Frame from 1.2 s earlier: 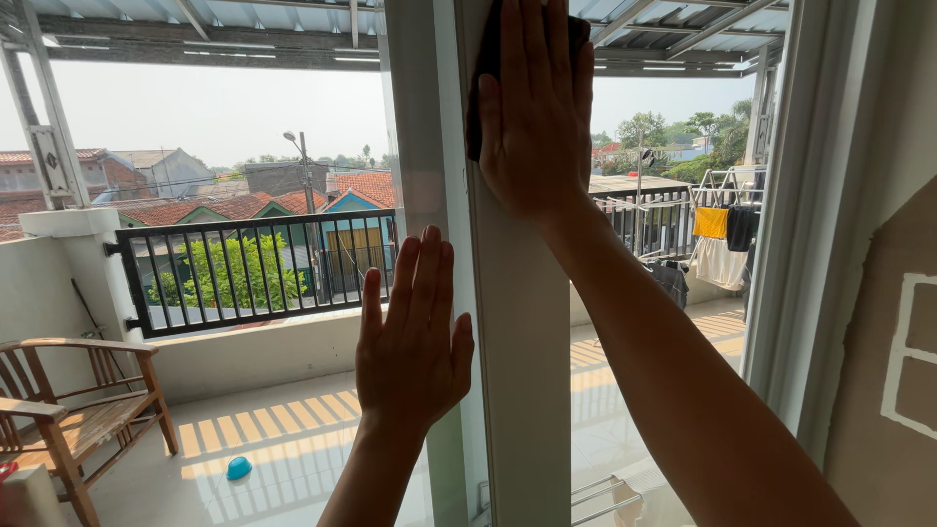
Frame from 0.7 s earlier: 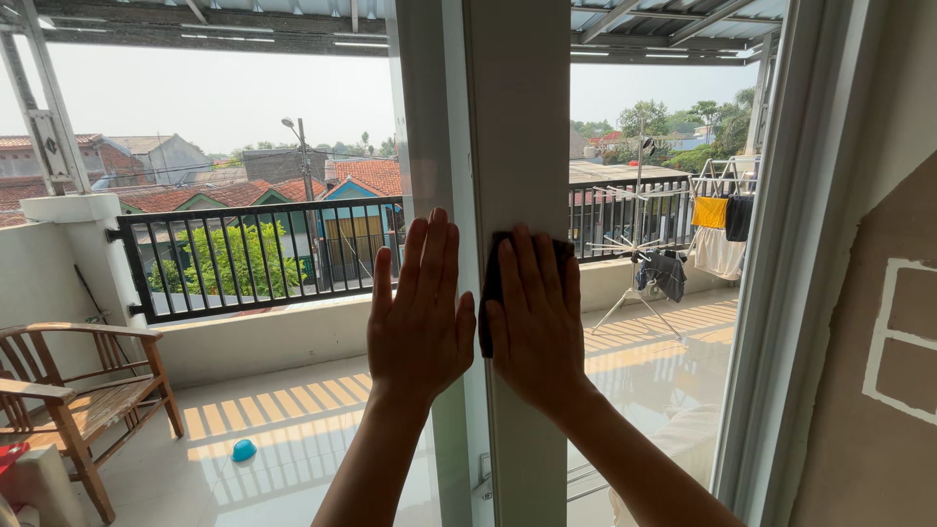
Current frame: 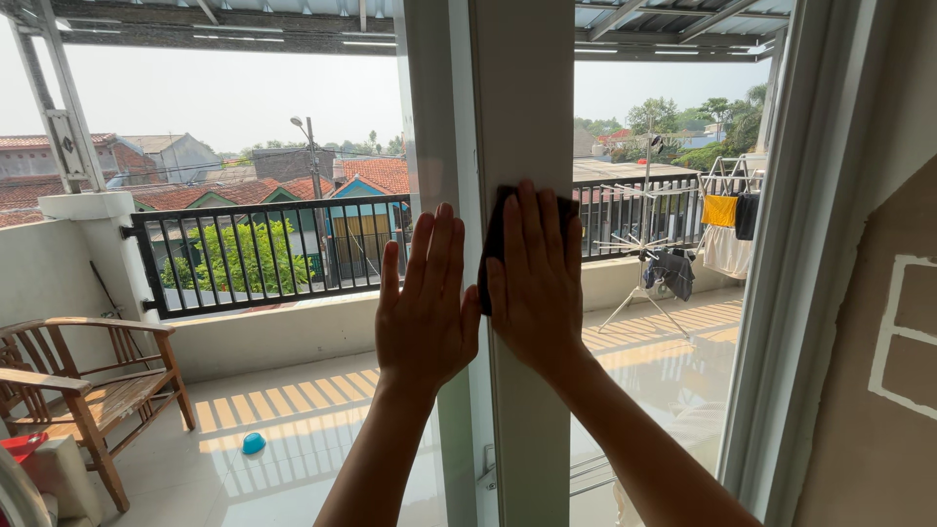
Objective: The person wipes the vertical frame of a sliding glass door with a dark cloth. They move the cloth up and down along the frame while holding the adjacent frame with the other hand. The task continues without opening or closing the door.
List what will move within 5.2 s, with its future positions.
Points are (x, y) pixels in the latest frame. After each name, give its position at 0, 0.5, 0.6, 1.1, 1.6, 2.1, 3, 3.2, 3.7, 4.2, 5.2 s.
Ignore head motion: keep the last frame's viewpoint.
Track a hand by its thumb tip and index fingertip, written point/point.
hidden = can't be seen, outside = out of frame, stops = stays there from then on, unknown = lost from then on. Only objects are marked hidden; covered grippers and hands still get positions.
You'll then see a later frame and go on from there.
dark cleaning cloth: (527, 246) (524, 103) (523, 54) (534, 348) (538, 97) (543, 308) outside outside outside (518, 137) (531, 27)
left hand: (470, 283)/(455, 220) (472, 286)/(457, 222) (473, 285)/(457, 223) (466, 285)/(453, 222) (465, 279)/(451, 216) (468, 287)/(452, 223) (431, 80)/outside (434, 86)/(412, 4) (438, 79)/outside (440, 83)/outside (445, 85)/outside
right hand: (496, 257)/(516, 199) (487, 111)/(517, 40) (490, 63)/outside (503, 352)/(520, 299) (522, 101)/(551, 36) (513, 318)/(533, 265) outside outside outside (485, 159)/(497, 81) (485, 58)/outside

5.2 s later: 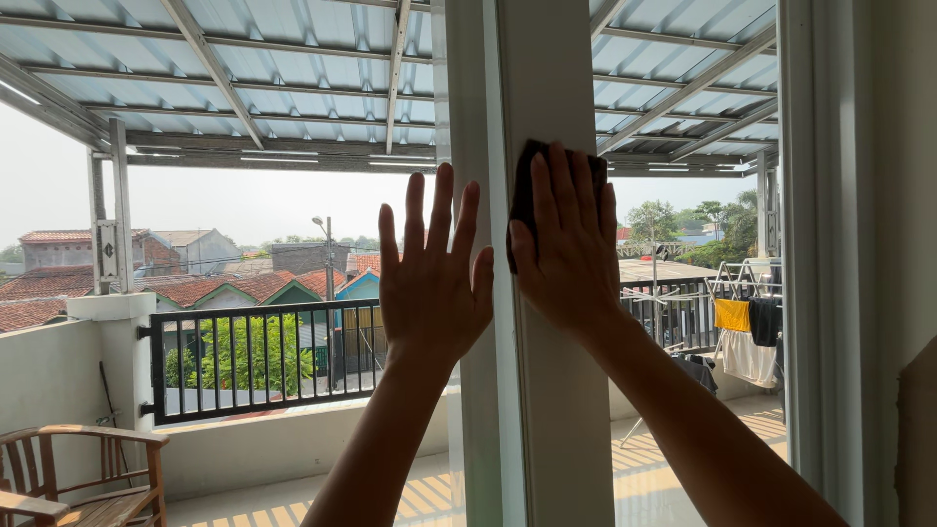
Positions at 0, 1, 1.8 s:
dark cleaning cloth: (558, 203) (553, 182) (555, 221)
right hand: (519, 225)/(543, 161) (519, 206)/(538, 131) (519, 244)/(539, 176)

